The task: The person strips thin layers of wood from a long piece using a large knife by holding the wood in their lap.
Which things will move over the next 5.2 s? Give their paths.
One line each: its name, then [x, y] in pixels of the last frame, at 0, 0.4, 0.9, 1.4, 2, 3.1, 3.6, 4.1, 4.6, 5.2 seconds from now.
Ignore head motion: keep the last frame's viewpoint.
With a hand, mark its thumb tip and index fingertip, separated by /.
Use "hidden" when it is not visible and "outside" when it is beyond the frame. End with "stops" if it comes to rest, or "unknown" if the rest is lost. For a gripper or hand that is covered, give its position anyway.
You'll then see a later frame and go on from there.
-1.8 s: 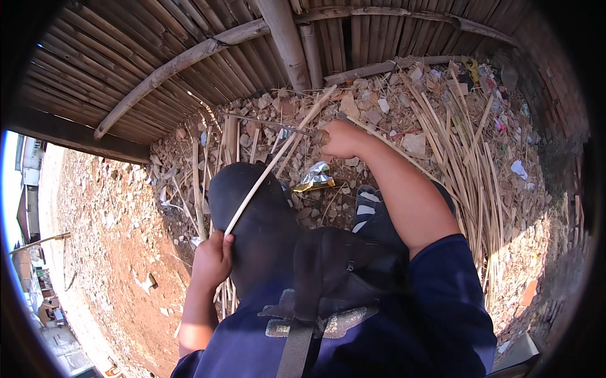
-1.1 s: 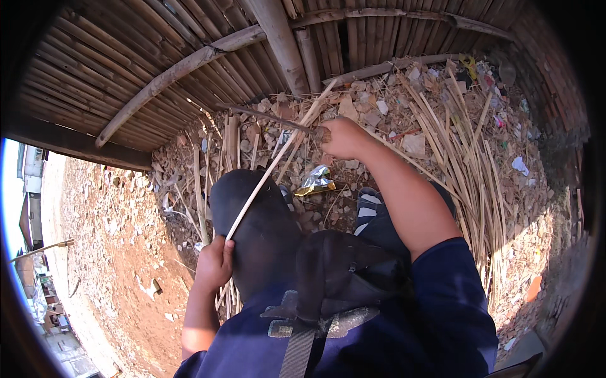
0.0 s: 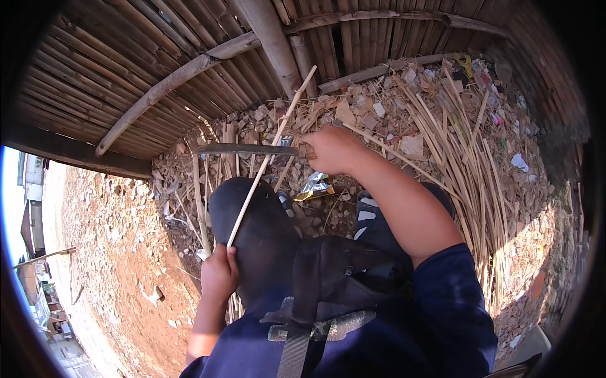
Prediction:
large knife with wooden handle: [258, 149] [268, 123] [260, 152] [304, 96] [314, 77] [283, 112] [263, 133] [253, 151] [258, 156] [285, 111]
long thin bamboo strip: [268, 158] [275, 158] [275, 164] [280, 163] [278, 160] [271, 152] [264, 156] [272, 157] [281, 165] [277, 158]
right hand: [318, 160]/[312, 148] [321, 149]/[320, 133] [320, 162]/[315, 151] [342, 139]/[338, 129] [349, 121]/[350, 110] [324, 140]/[320, 128] [315, 157]/[309, 148] [311, 165]/[305, 151] [318, 163]/[312, 153] [335, 145]/[330, 135]

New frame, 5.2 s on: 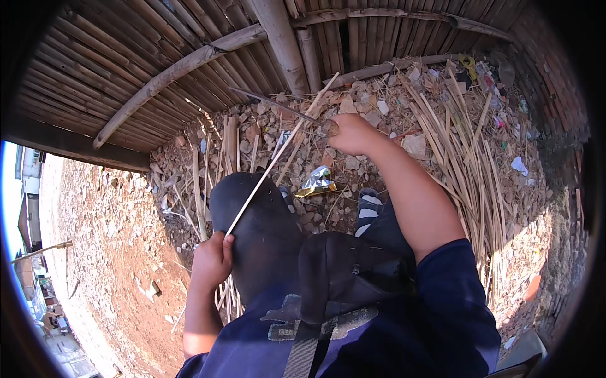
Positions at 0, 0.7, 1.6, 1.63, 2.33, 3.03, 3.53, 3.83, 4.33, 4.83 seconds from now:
large knife with wooden handle: [285, 108] [305, 99] [304, 93] [303, 93] [276, 131] [270, 130] [263, 152] [319, 99] [327, 61] [272, 110]
long thin bamboo strip: [277, 156] [283, 157] [277, 149] [276, 148] [273, 160] [273, 163] [271, 163] [234, 164] [253, 162] [276, 173]
left hand: [230, 235]/[223, 246] [230, 233]/[223, 244] [229, 234]/[223, 245] [229, 234]/[223, 245] [223, 247]/[218, 257] [227, 253]/[221, 262] [226, 254]/[219, 263] [211, 264]/[209, 270] [221, 263]/[217, 270] [232, 261]/[229, 266]
right hand: [335, 143]/[330, 132] [345, 133]/[343, 123] [350, 130]/[340, 115] [349, 130]/[339, 116] [338, 142]/[330, 128] [334, 142]/[327, 129] [330, 146]/[327, 136] [360, 125]/[359, 114] [355, 109]/[357, 96] [331, 141]/[325, 121]

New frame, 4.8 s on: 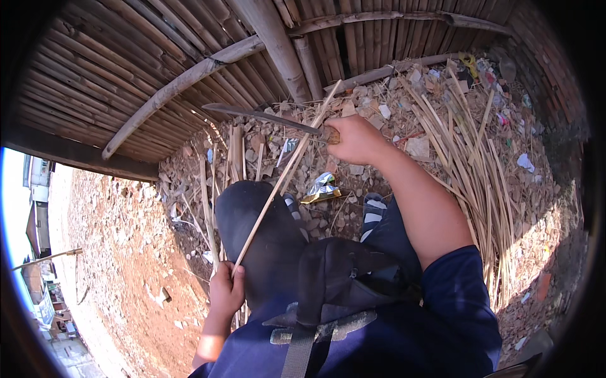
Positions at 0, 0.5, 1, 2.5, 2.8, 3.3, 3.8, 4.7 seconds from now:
large knife with wooden handle: [275, 119] [254, 171] [273, 138] [261, 142] [261, 146] [251, 166] [250, 181] [262, 157]
long thin bamboo strip: [281, 180] [274, 173] [278, 174] [274, 170] [272, 167] [272, 168] [277, 165] [278, 164]
left hand: [239, 266]/[235, 270] [237, 263]/[233, 274] [239, 261]/[234, 271] [234, 257]/[230, 268] [235, 255]/[232, 266] stops
right hand: [333, 147]/[326, 127] [319, 175]/[309, 160] [329, 157]/[325, 147] [318, 163]/[311, 148] [316, 165]/[310, 155] [312, 172]/[309, 162] [316, 171]/[311, 163] [327, 161]/[319, 148]

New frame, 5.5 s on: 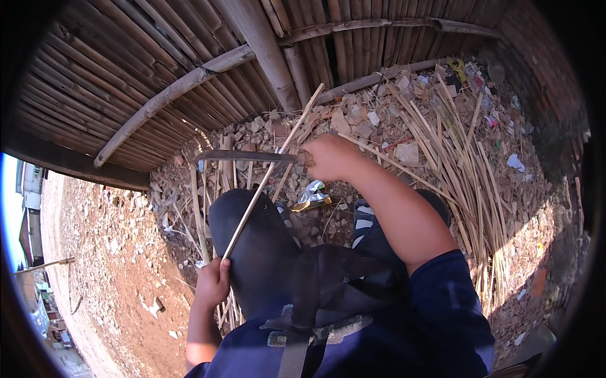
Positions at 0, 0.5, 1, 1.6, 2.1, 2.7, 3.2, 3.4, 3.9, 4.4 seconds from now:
large knife with wooden handle: [256, 156] [246, 176] [283, 115] [299, 102] [268, 132] [244, 180] [245, 183] [290, 111] [267, 140] [262, 134]
long thin bamboo strip: [269, 171] [267, 169] [266, 171] [275, 175] [271, 170] [266, 169] [268, 170] [266, 174] [256, 180] [255, 183]
left hand: [227, 259]/[224, 272] [229, 258]/[225, 270] [229, 258]/[225, 268] [228, 258]/[223, 267] [227, 255]/[223, 268] [227, 257]/[225, 269] [226, 255]/[225, 267] [224, 253]/[224, 266] [216, 269]/[212, 278] [216, 272]/[211, 282]
right hand: [316, 163]/[314, 152] [311, 174]/[304, 164] [325, 150]/[322, 138] [337, 141]/[332, 128] [316, 159]/[310, 147] [308, 175]/[304, 165] [310, 173]/[303, 163] [329, 143]/[327, 134] [316, 163]/[310, 150] [317, 155]/[316, 145]

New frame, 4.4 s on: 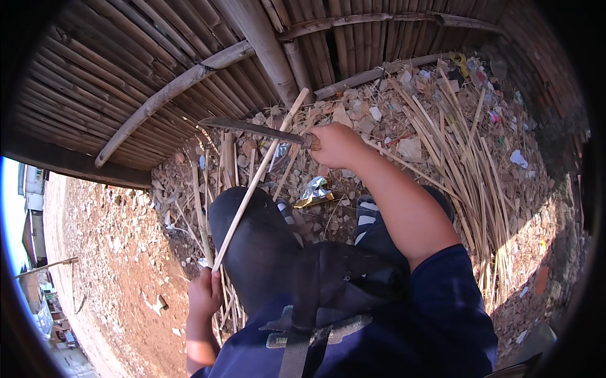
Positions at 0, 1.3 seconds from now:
long thin bamboo strip: [256, 180] [272, 187]
left hand: [217, 271]/[213, 281] [230, 262]/[226, 273]

